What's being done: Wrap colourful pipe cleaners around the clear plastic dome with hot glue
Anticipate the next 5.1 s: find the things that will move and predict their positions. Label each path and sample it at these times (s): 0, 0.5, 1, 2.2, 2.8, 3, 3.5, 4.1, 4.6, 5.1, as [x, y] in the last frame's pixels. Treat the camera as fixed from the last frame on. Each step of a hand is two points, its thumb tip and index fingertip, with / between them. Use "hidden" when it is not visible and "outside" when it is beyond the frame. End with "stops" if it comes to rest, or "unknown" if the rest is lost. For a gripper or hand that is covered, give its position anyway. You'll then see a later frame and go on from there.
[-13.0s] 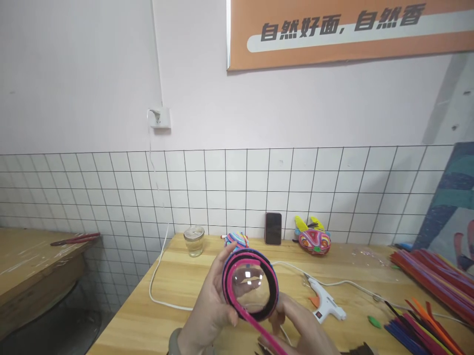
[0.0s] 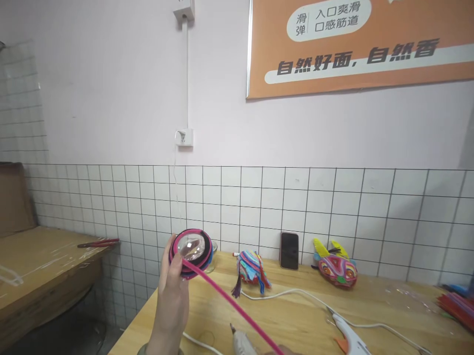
clear plastic dome wrapped in pipe cleaners: [191, 252] [237, 269] [269, 298] [283, 318] [281, 323] [282, 323] [285, 327] [287, 325] [286, 318] [280, 313]
pink pipe cleaner: [226, 297] [250, 314] [288, 328] [307, 344] [310, 349] [310, 348] [314, 352] [305, 350] [302, 343] [294, 341]
left hand: [178, 248]/[183, 234] [226, 260]/[232, 246] [269, 289]/[261, 269] [278, 305]/[274, 278] [287, 318]/[271, 282] [286, 320]/[274, 284] [290, 326]/[282, 297] [287, 323]/[282, 293] [304, 332]/[286, 295] [292, 324]/[270, 277]

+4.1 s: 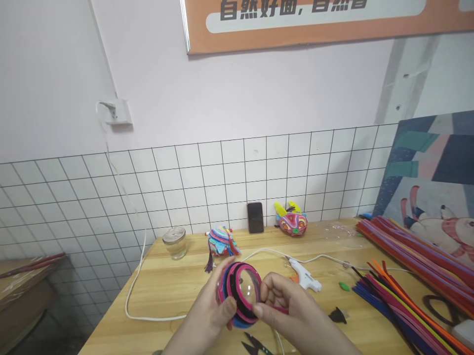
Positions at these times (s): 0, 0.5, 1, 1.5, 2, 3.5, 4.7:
clear plastic dome wrapped in pipe cleaners: [240, 294] [240, 287] [235, 284] [229, 282] [229, 280] [253, 303] [250, 304]
pink pipe cleaner: [256, 310] [254, 304] [247, 305] [252, 302] [246, 306] [264, 306] [261, 310]
left hand: [236, 295]/[239, 263] [254, 296]/[242, 264] [243, 293]/[228, 252] [230, 277]/[223, 250] [233, 280]/[220, 249] [254, 338]/[240, 259] [255, 333]/[242, 257]
right hand: [249, 307]/[264, 307] [247, 301]/[270, 304] [245, 304]/[268, 307] [256, 303]/[259, 312] [255, 314]/[247, 311] [266, 271]/[260, 279] [268, 284]/[267, 295]

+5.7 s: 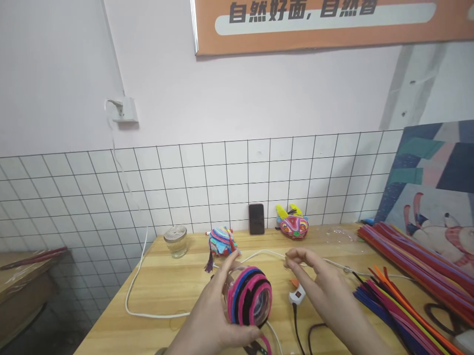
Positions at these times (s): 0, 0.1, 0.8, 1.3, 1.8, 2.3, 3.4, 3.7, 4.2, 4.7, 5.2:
clear plastic dome wrapped in pipe cleaners: [248, 298] [248, 297] [252, 300] [248, 301] [244, 302] [246, 298] [240, 283] [234, 278] [243, 281] stops
pink pipe cleaner: [264, 341] [268, 341] [252, 325] [242, 314] [236, 327] [245, 328] [251, 314] [235, 308] [258, 309] [279, 298] [289, 291]
left hand: [256, 333]/[237, 252] [257, 334]/[237, 252] [249, 322]/[244, 259] [259, 338]/[235, 252] [225, 299]/[237, 254] [232, 294]/[239, 255] [236, 267]/[243, 267] [221, 258]/[240, 264] [231, 263]/[246, 270] [230, 261]/[249, 272] [234, 263]/[248, 272]
right hand: [289, 261]/[286, 259] [285, 269]/[278, 255] [262, 299]/[260, 303] [286, 259]/[283, 264] [273, 295]/[260, 282] [276, 296]/[262, 286] [270, 282]/[261, 280] [280, 272]/[269, 263] [269, 286]/[259, 282] [261, 291]/[253, 287] [268, 282]/[262, 284]

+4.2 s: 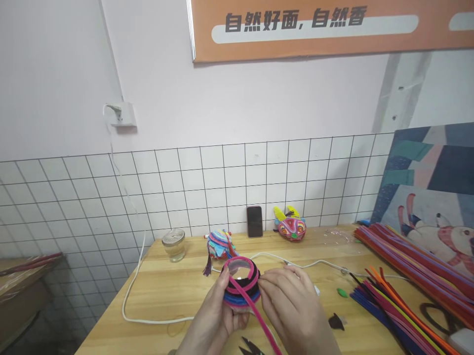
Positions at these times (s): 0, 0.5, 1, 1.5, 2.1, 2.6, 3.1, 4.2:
clear plastic dome wrapped in pipe cleaners: [241, 284] [239, 281] [241, 284] [241, 288] [227, 277] [241, 286] [236, 281] [243, 286]
pink pipe cleaner: [256, 312] [277, 300] [287, 293] [292, 282] [263, 263] [292, 292] [269, 287] [294, 310]
left hand: [229, 265]/[244, 273] [228, 264]/[247, 275] [232, 266]/[247, 275] [242, 273]/[249, 278] [221, 264]/[231, 269] [232, 267]/[249, 278] [224, 263]/[246, 273] [229, 305]/[244, 267]
right hand: [267, 288]/[257, 285] [259, 293]/[251, 289] [265, 284]/[260, 286] [251, 302]/[248, 307] [291, 258]/[289, 262] [257, 288]/[253, 291] [272, 264]/[275, 276] [266, 308]/[261, 311]

